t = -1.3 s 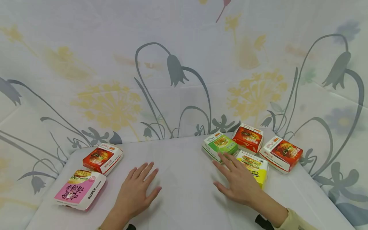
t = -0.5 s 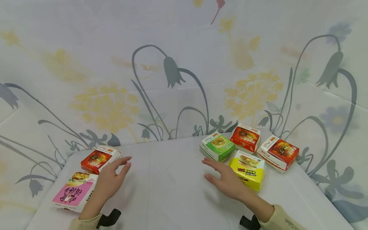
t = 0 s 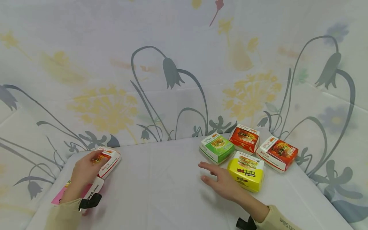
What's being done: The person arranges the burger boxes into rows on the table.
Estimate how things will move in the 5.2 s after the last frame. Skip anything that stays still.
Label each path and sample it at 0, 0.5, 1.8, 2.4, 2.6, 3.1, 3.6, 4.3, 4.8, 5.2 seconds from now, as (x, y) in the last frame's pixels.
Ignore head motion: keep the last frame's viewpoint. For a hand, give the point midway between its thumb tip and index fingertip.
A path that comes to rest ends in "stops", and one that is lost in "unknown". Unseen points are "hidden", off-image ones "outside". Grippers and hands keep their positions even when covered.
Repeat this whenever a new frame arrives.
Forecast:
red and white burger box: (102, 162) (104, 162) (128, 160) (137, 158) (138, 158) (144, 159) (147, 159) stops
left hand: (108, 154) (105, 159) (130, 158) (140, 157) (141, 157) (145, 158) (149, 159) (146, 157) (144, 155) (146, 154)
right hand: (201, 170) (201, 170) (194, 163) (183, 159) (178, 156) (168, 153) (162, 153) (160, 156) (160, 158) (159, 161)

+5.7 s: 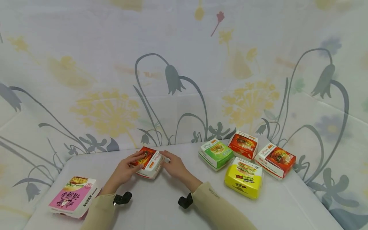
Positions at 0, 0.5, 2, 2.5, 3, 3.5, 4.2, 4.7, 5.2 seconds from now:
pink burger box: (75, 197) (75, 197) (75, 197) (75, 197) (75, 197) (75, 197) (75, 197) (77, 197) (84, 198)
left hand: (146, 160) (145, 160) (145, 160) (144, 158) (144, 157) (142, 157) (117, 163) (77, 184) (79, 188)
right hand: (162, 157) (160, 159) (157, 163) (156, 157) (156, 156) (157, 156) (157, 155) (159, 156) (163, 157)

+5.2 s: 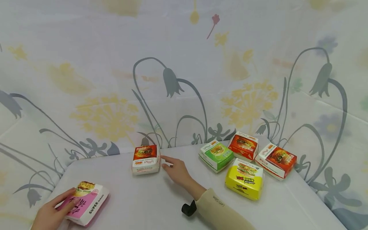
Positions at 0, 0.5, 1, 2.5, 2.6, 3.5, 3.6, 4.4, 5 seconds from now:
pink burger box: (85, 203) (102, 202) (124, 199) (143, 198) (142, 197) (143, 196) stops
left hand: (80, 192) (99, 192) (122, 189) (143, 187) (143, 186) (143, 188) (143, 188) (144, 187) (145, 190)
right hand: (163, 160) (165, 162) (166, 163) (155, 184) (155, 185) (155, 189) (156, 190) (154, 179) (153, 181)

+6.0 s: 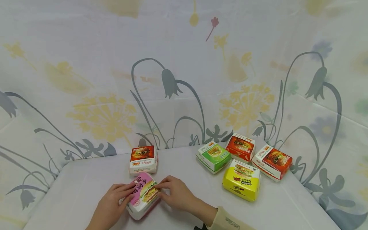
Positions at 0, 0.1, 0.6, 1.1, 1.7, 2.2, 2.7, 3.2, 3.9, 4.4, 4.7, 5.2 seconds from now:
left hand: (138, 191) (139, 190) (141, 191) (141, 188) (145, 187) stops
right hand: (158, 190) (158, 191) (157, 186) (153, 190) (151, 191) (150, 191) (151, 189) (159, 179) (181, 154) (201, 145) (209, 141) (214, 145)

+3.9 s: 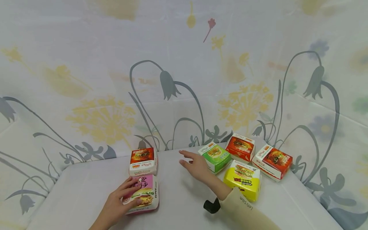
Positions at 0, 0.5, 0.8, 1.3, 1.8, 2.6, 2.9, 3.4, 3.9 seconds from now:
green burger box: (214, 158) (214, 158) (214, 158) (213, 157) (211, 159) (200, 161) (196, 161) (191, 160) (187, 160)
left hand: (145, 190) (145, 190) (145, 190) (145, 190) (145, 190) (145, 190) (145, 191) (144, 181) (157, 159)
right hand: (181, 156) (201, 146) (209, 142) (214, 145) (214, 148) (203, 152) (199, 152) (195, 151) (192, 151)

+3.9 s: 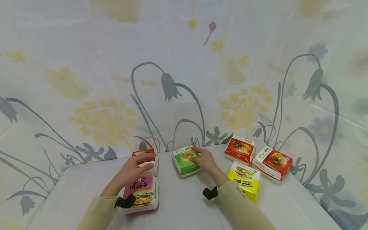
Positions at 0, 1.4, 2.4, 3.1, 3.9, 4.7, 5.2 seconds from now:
left hand: (157, 160) (178, 158) (179, 160) (179, 162) (182, 161) (181, 162) (178, 158)
right hand: (192, 152) (192, 154) (191, 157) (193, 157) (195, 159) (193, 154) (194, 161)

